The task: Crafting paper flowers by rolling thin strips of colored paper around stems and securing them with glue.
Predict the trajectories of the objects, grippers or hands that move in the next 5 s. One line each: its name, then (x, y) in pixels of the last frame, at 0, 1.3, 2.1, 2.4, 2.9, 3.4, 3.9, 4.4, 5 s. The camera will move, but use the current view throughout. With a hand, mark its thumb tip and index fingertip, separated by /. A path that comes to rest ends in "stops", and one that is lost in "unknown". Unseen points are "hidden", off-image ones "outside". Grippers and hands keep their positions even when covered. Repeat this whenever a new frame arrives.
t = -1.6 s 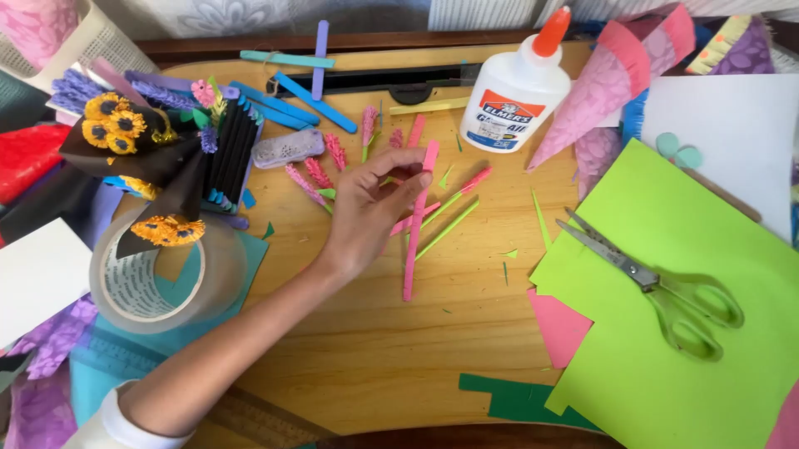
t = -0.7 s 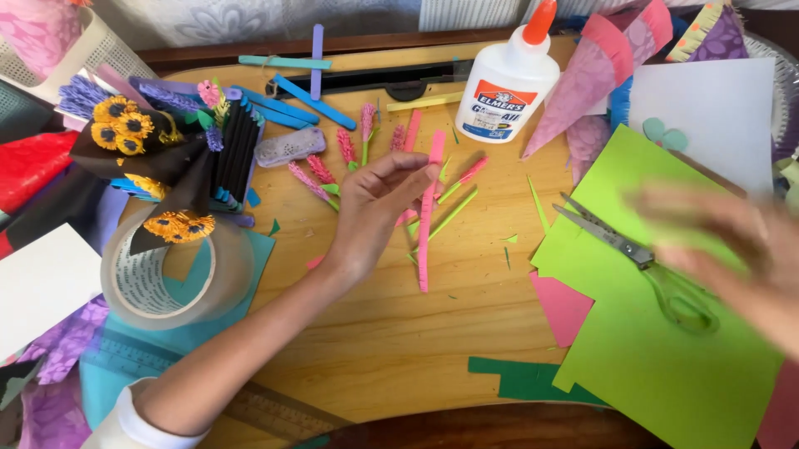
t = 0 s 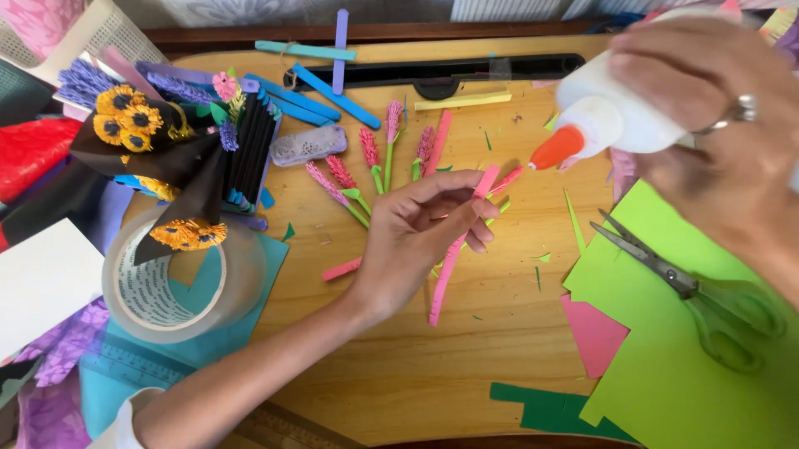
pink fringed paper strip: (454, 247) (458, 250) (437, 230) (438, 232) (440, 232) stops
white Elmer's glue bottle: (630, 97) (622, 136) (562, 90) (562, 93) (563, 96) (629, 63) (567, 69) stops
left hand: (477, 208)/(486, 177) (478, 211)/(488, 175) (455, 186)/(457, 161) (455, 186)/(458, 162) (458, 186)/(461, 162) stops
right hand: (597, 112)/(614, 58) (621, 167)/(626, 109) (586, 64)/(587, 83) (539, 126)/(601, 91) (581, 81)/(594, 97) (608, 50)/(623, 42) (571, 46)/(595, 45) unknown

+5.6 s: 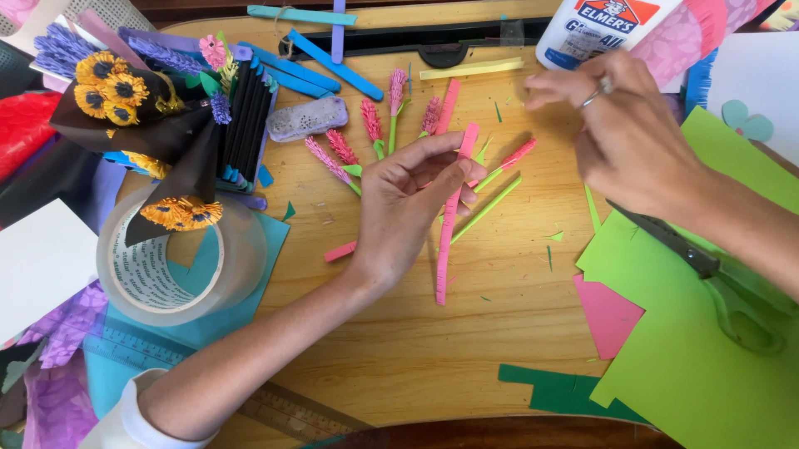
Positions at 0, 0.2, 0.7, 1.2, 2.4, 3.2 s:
pink fringed paper strip: (448, 216) (456, 216) (485, 244) (486, 247) (492, 248) (543, 370)
left hand: (469, 165)/(468, 139) (473, 172)/(474, 142) (502, 205)/(512, 174) (504, 207)/(513, 174) (512, 218)/(521, 177) (578, 366)/(625, 231)
right hand: (602, 137)/(536, 82) (618, 167)/(578, 72) (624, 219)/(579, 154) (621, 221)/(552, 186) (628, 207)/(584, 198) (630, 172)/(587, 102)

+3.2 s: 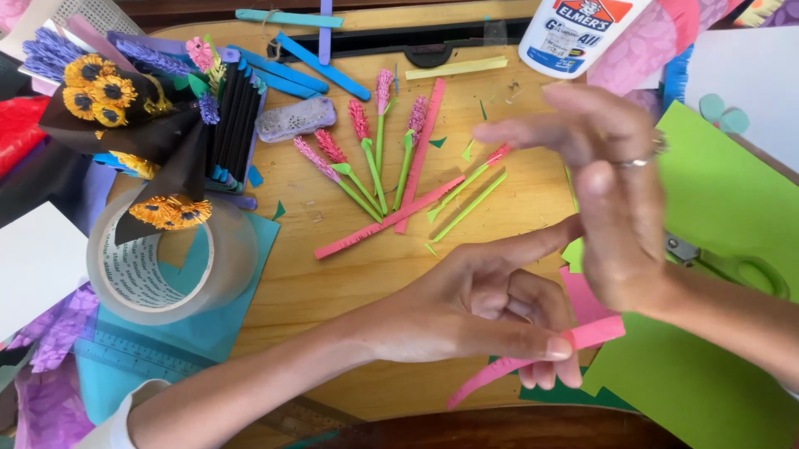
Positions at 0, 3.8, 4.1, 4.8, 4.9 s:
pink fringed paper strip: (527, 357) (473, 233) (472, 233) (467, 240) (467, 218)
green rolled paper stem: (469, 206) (600, 169) (595, 167) (556, 236) (553, 221)
left hand: (557, 348)/(605, 222) (540, 244)/(542, 239) (536, 242)/(534, 239) (534, 247)/(535, 251) (515, 216)/(530, 215)

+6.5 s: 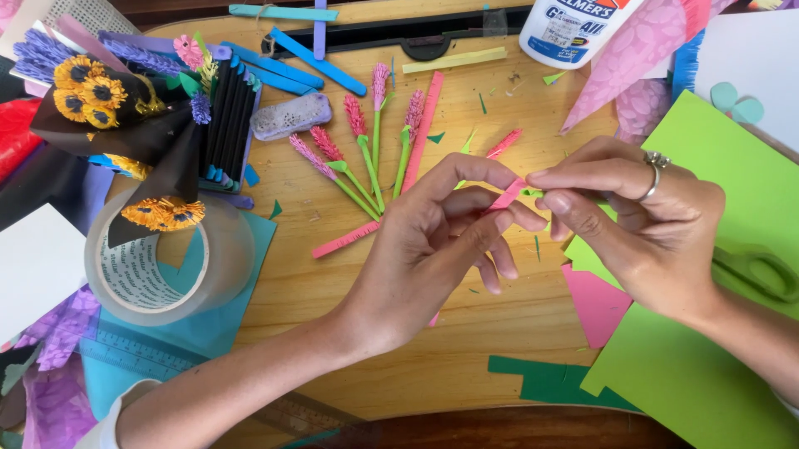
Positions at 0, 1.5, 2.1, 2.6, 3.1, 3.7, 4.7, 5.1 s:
pink fringed paper strip: (499, 203) (506, 203) (505, 195) (508, 195) (509, 195) (513, 194) (512, 200) (517, 202)
green rolled paper stem: (549, 195) (557, 200) (568, 206) (564, 208) (577, 208) (570, 208) (576, 212) (579, 214)
left hand: (508, 215)/(514, 194) (509, 216)/(506, 204) (503, 208)/(510, 210) (503, 211)/(513, 207) (503, 210)/(517, 206) (506, 214)/(522, 199) (508, 212)/(522, 208) (510, 210)/(522, 212)
right hand: (552, 200)/(541, 176) (548, 206)/(538, 186) (537, 201)/(533, 188) (546, 191)/(533, 192) (532, 202)/(539, 183) (538, 191)/(538, 186) (530, 204)/(527, 192) (527, 210)/(528, 194)

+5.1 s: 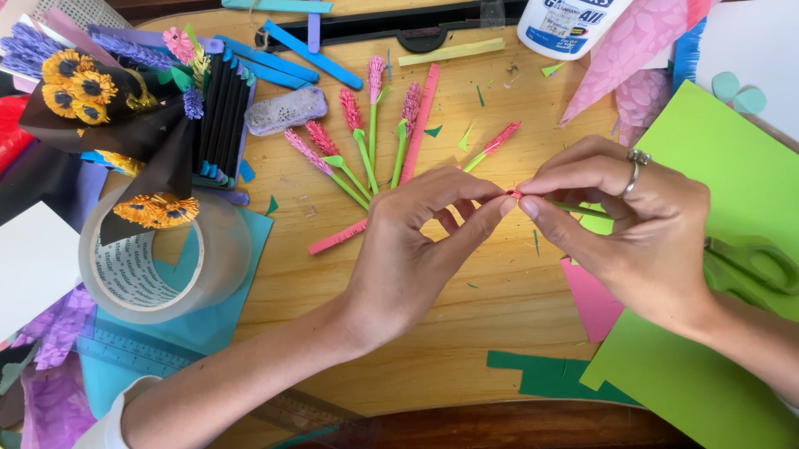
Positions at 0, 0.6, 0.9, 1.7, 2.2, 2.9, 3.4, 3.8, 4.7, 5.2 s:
pink fringed paper strip: (513, 196) (482, 258) (483, 259) (486, 263) (485, 266) (461, 281) (452, 293) (467, 283) (511, 213) (493, 266)
green rolled paper stem: (577, 208) (576, 208) (576, 208) (577, 211) (578, 213) (576, 223) (578, 225) (578, 225) (562, 227) (581, 235)
left hand: (506, 204)/(519, 206) (507, 212)/(519, 204) (509, 213)/(517, 208) (507, 215)/(515, 211) (510, 219)/(517, 213) (510, 214)/(518, 211) (511, 220)/(517, 216) (510, 220)/(520, 216) (506, 221)/(514, 227) (508, 226)/(518, 227)
right hand: (524, 204)/(525, 188) (523, 203)/(527, 185) (521, 202)/(527, 190) (519, 205)/(530, 196) (520, 205)/(532, 196) (524, 208)/(525, 197) (528, 212)/(531, 193) (527, 215)/(529, 196) (522, 225)/(523, 204) (519, 223)/(541, 211)

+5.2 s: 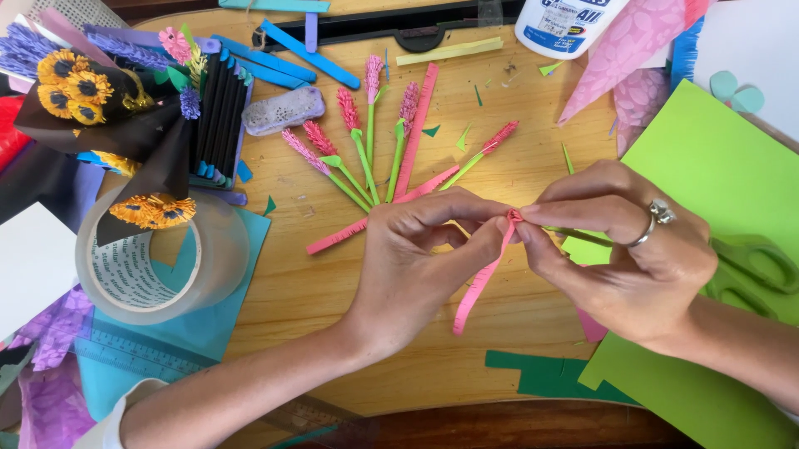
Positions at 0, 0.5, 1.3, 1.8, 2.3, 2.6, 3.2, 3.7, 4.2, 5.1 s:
pink fringed paper strip: (491, 266) (478, 264) (467, 257) (475, 255) (477, 255) (477, 258) (458, 235) (456, 245) (456, 252) (456, 253)
green rolled paper stem: (578, 234) (576, 221) (577, 216) (578, 214) (578, 212) (575, 212) (520, 190) (527, 183) (528, 184) (524, 189)
left hand: (505, 226)/(515, 226) (510, 219)/(514, 209) (504, 213)/(506, 175) (504, 218)/(509, 194) (505, 216)/(511, 196) (509, 219)/(513, 199) (494, 198)/(499, 167) (498, 204)/(507, 182) stops
right hand: (516, 222)/(538, 210) (527, 213)/(526, 185) (534, 202)/(531, 187) (534, 200)/(534, 186) (530, 203)/(534, 188) (526, 206)/(532, 189) (528, 203)/(514, 207) (549, 192)/(523, 190) (544, 193)/(533, 196) (534, 204)/(527, 188)

